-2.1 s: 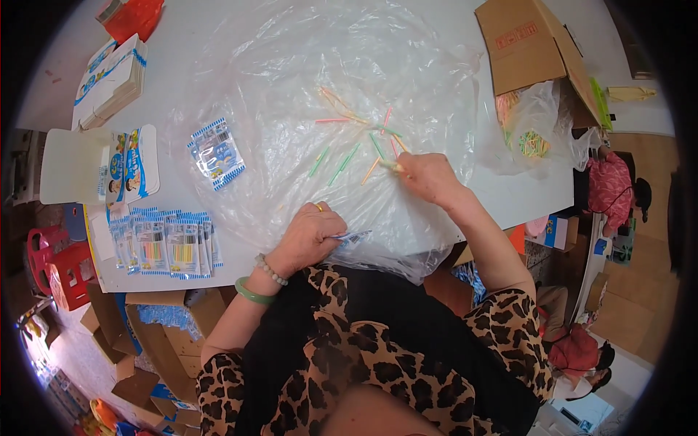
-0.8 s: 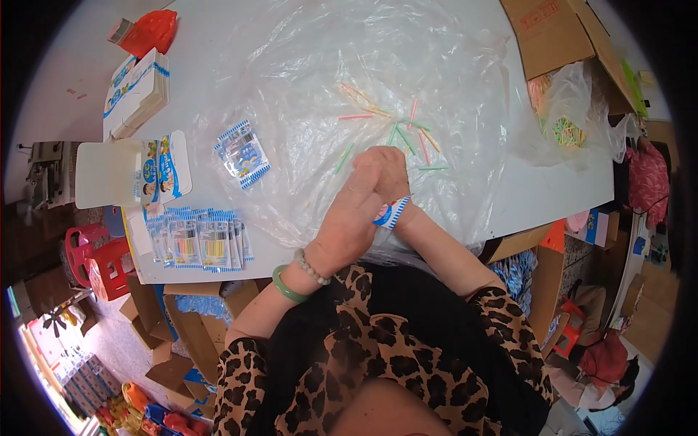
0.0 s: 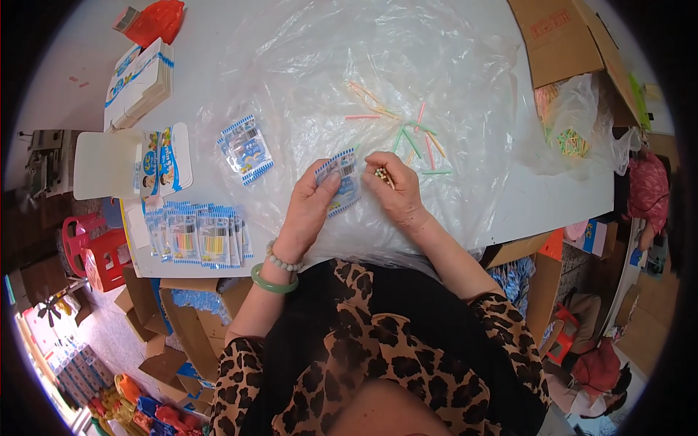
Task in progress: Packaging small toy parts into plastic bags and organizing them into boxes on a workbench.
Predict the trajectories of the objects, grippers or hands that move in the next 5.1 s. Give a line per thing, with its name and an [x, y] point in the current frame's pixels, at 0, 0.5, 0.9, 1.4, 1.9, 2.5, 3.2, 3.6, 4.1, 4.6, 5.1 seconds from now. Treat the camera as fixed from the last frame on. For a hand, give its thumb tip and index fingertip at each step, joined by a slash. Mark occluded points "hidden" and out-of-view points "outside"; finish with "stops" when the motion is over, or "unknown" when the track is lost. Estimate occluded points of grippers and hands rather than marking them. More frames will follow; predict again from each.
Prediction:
blue-striped clear plastic packet: [339, 182] [343, 185] [365, 189] [366, 195] [370, 195] [368, 193] [370, 198] [361, 189] [355, 177] [255, 212] [225, 238]
bunch of colorful thin sticks: [383, 174] [397, 154] [385, 153] [382, 165] [384, 164] [386, 160] [375, 169] [374, 174] [356, 173] hidden hidden
left hand: [337, 177]/[344, 170] [346, 186]/[338, 194] [366, 198]/[349, 203] [368, 198]/[358, 203] [367, 202]/[360, 205] [367, 198]/[361, 200] [366, 199]/[362, 200] [362, 192]/[367, 186] [343, 190]/[352, 175] [244, 216]/[236, 204] [177, 218]/[164, 211]
right hand: [367, 176]/[369, 161] [394, 139]/[390, 142] [393, 131]/[390, 138] [390, 146]/[387, 151] [393, 142]/[390, 147] [396, 138]/[390, 140] [381, 147]/[379, 154] [357, 181]/[355, 174] [369, 186]/[363, 174] [343, 224]/[338, 216] [499, 171]/[496, 164]

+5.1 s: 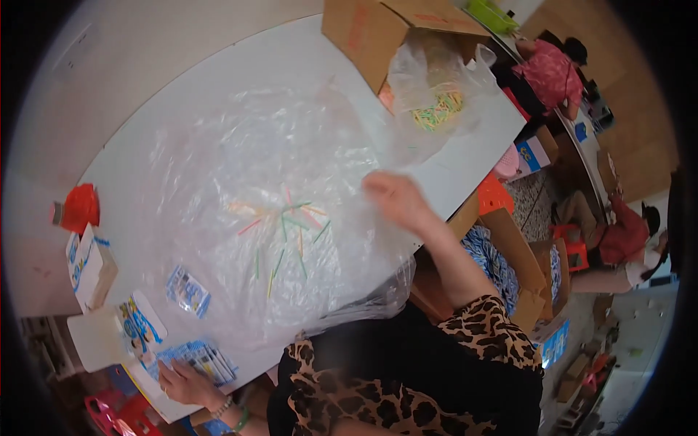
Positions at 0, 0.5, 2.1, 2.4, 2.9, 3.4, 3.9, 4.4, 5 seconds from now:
blue-striped clear plastic packet: [189, 291] [189, 291] [189, 291] [189, 291] [189, 291] [189, 291] [189, 287] [176, 294] [226, 283]
bunch of colorful thin sticks: hidden hidden [289, 198] [284, 214] [290, 248] [294, 271] [290, 252] [265, 215] [291, 206]
left hand: [170, 363]/[158, 362] [252, 306]/[247, 296] [270, 310]/[265, 299] [267, 317]/[261, 306] [271, 301]/[250, 282] [257, 291]/[231, 273] [191, 284]/[179, 296] [174, 298]/[173, 297] [230, 278]/[217, 280]
right hand: [374, 193]/[370, 188] [404, 103]/[408, 95] [295, 202]/[298, 202] [280, 211]/[288, 208] [293, 255]/[293, 250] [288, 279]/[284, 275] [284, 255]/[281, 249] [266, 221]/[268, 215] [280, 216]/[298, 205]

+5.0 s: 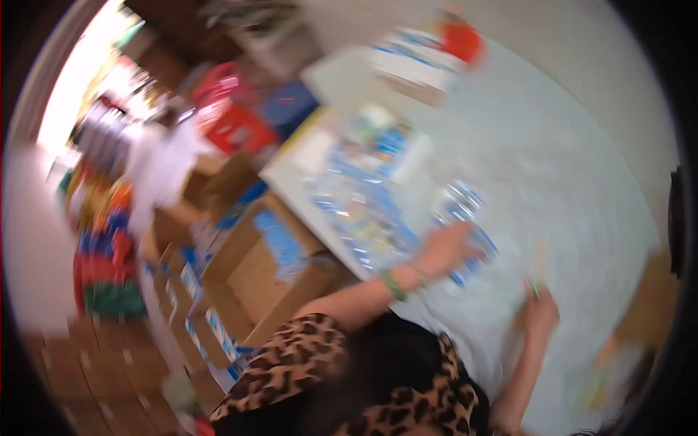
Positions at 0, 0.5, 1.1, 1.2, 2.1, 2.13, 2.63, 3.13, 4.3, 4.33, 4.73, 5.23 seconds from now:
blue-striped clear plastic packet: [471, 251] [471, 255] [482, 263] [482, 263] [465, 246] [465, 245] [492, 290] [492, 294] [501, 309] [501, 308] [496, 305] [497, 303]
bunch of colorful thin sticks: [534, 290] [518, 297] [494, 307] [492, 306] [484, 305] [484, 305] [501, 293] [502, 295] [529, 290] [528, 290] [524, 296] [523, 297]
left hand: [471, 250]/[462, 233] [470, 243]/[471, 238] [498, 307]/[513, 293] [489, 312]/[504, 300] [450, 239]/[438, 236] [449, 237]/[439, 234] [480, 276]/[484, 276] [479, 287]/[465, 286] [491, 304]/[476, 302] stops
right hand: [527, 283]/[533, 294] [546, 297]/[545, 301] [488, 302]/[494, 293] [483, 303]/[491, 292] [481, 302]/[486, 297] [481, 302]/[486, 296] [494, 290]/[495, 279] [491, 291]/[491, 290] [545, 279]/[535, 280] [544, 279]/[535, 280] [542, 286]/[535, 286] [538, 287]/[531, 288]

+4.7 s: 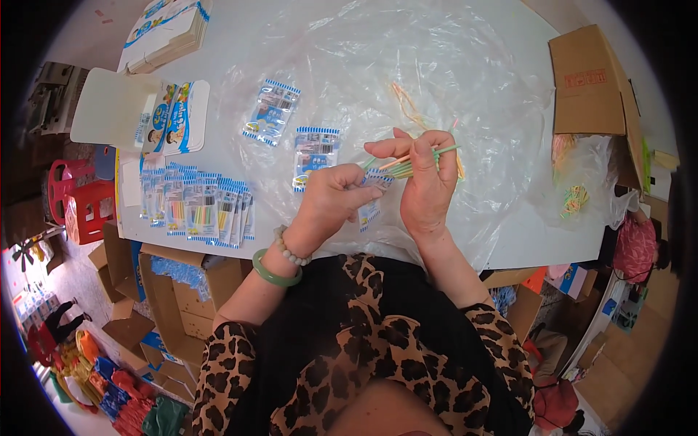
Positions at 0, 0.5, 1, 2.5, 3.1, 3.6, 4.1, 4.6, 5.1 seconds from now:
blue-striped clear plastic packet: [372, 197] [373, 194] [369, 191] [363, 171] [359, 183] [255, 197] [244, 210] stops
bunch of colorful thin sticks: [408, 162] [406, 165] [428, 161] [382, 164] hidden hidden hidden hidden hidden
blue-striped clear plastic packet: [316, 156] [316, 156] [316, 156] [316, 156] [316, 156] [316, 156] [320, 158] [340, 181] [363, 166]
left hand: [378, 192]/[362, 200] [380, 191]/[362, 200] [368, 188]/[354, 199] [361, 172]/[372, 160] [353, 195]/[360, 181] [268, 204]/[260, 188] [239, 200]/[217, 183] [334, 170]/[340, 167] [277, 117]/[263, 99]
right hand: [423, 139]/[416, 142] [416, 144]/[413, 147] [434, 143]/[430, 148] [371, 167]/[368, 142] [362, 197]/[361, 188] [348, 216]/[346, 207] [334, 142]/[338, 128] [356, 156]/[350, 150] [381, 154]/[379, 154]

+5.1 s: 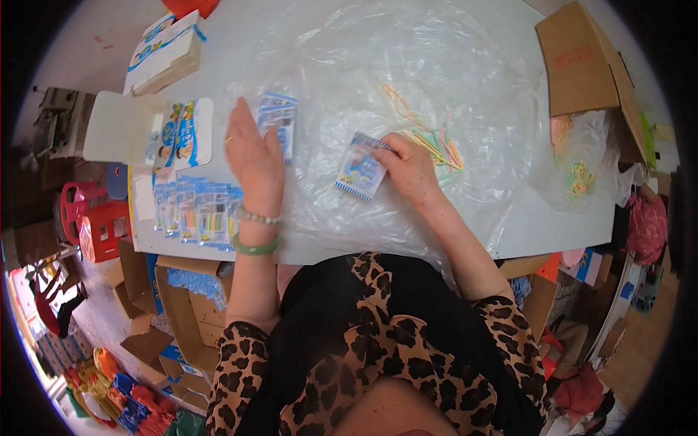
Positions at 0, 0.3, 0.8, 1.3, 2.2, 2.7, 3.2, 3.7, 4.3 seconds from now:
blue-striped clear plastic packet: [362, 166] [358, 206] [400, 255] [406, 256] [407, 253] [406, 252] [401, 229] [388, 218] [389, 202]
bunch of colorful thin sticks: [438, 152] [438, 152] [429, 140] [433, 140] [463, 117] [444, 108] [438, 134] [450, 134] [463, 134]
left hand: [276, 127]/[261, 111] [364, 199]/[361, 189] [390, 252]/[390, 249] [393, 253]/[391, 250] [396, 256]/[394, 250] [397, 255]/[393, 250] [400, 238]/[398, 231] [393, 221]/[393, 215] [388, 216]/[391, 202]
right hand: [379, 153]/[377, 154] [376, 182]/[374, 173] [426, 166]/[423, 156] [434, 155]/[446, 142] [459, 125]/[460, 125] [441, 116]/[446, 117] [430, 134]/[429, 134] [411, 180]/[407, 166] [448, 136]/[449, 137]

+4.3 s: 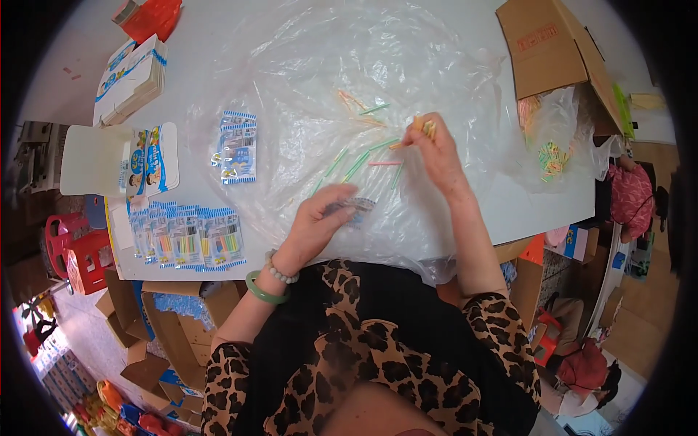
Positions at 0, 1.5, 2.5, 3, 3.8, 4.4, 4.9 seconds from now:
blue-striped clear plastic packet: [353, 207] [329, 186] [340, 201] [341, 199] [319, 210] [268, 237] [235, 237]
bunch of colorful thin sticks: [424, 129] [372, 175] [358, 162] [350, 169] hidden hidden hidden
left hand: [354, 220]/[356, 207] [320, 177]/[330, 176] [342, 197]/[326, 207] [346, 196]/[339, 199] [319, 216]/[319, 189] [257, 238]/[253, 232] [233, 225]/[209, 208]
right hand: [409, 132]/[411, 133] [363, 180]/[363, 171] [358, 152]/[362, 144] [345, 168]/[345, 166] [339, 200]/[336, 197] [278, 224]/[279, 221] [260, 144]/[268, 113]

